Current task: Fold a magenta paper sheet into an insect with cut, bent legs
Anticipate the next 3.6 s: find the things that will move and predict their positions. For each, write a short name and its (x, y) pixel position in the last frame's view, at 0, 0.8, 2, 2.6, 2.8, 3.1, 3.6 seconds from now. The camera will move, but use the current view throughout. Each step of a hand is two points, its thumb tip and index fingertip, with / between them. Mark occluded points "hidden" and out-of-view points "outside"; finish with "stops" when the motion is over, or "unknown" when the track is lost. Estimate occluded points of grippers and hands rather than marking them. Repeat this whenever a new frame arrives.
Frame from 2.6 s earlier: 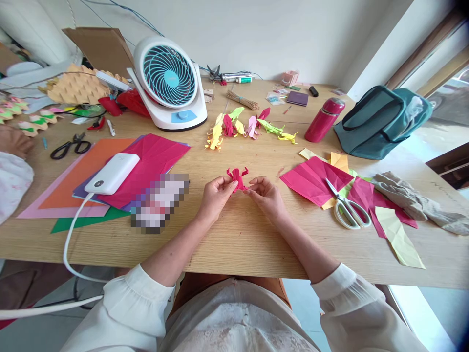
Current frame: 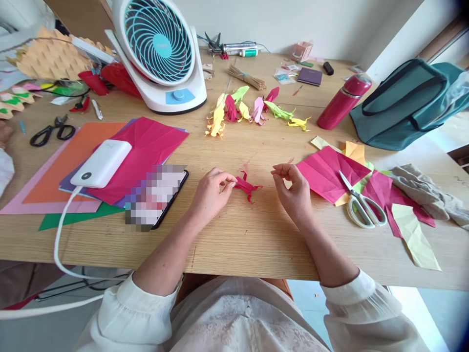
magenta paper insect: (245, 186) (245, 186) (236, 131) stops
creased magenta paper sheet: (330, 172) (330, 172) (330, 172) (330, 172) (329, 171) (326, 165) (272, 176)
white-handled scissors: (360, 201) (360, 201) (360, 201) (353, 194) (353, 193) (353, 193) (357, 185)
left hand: (232, 183)/(236, 184) (225, 176)/(232, 177) (226, 178)/(234, 177) (275, 198)/(281, 196) (308, 192)/(319, 187) (312, 181)/(315, 184) (281, 200)/(287, 196)
right hand: (276, 176)/(274, 170) (242, 192)/(246, 178) (240, 138)/(243, 124) (355, 202)/(355, 198) (353, 200)/(353, 199) (360, 204)/(357, 196) (358, 195)/(356, 185)

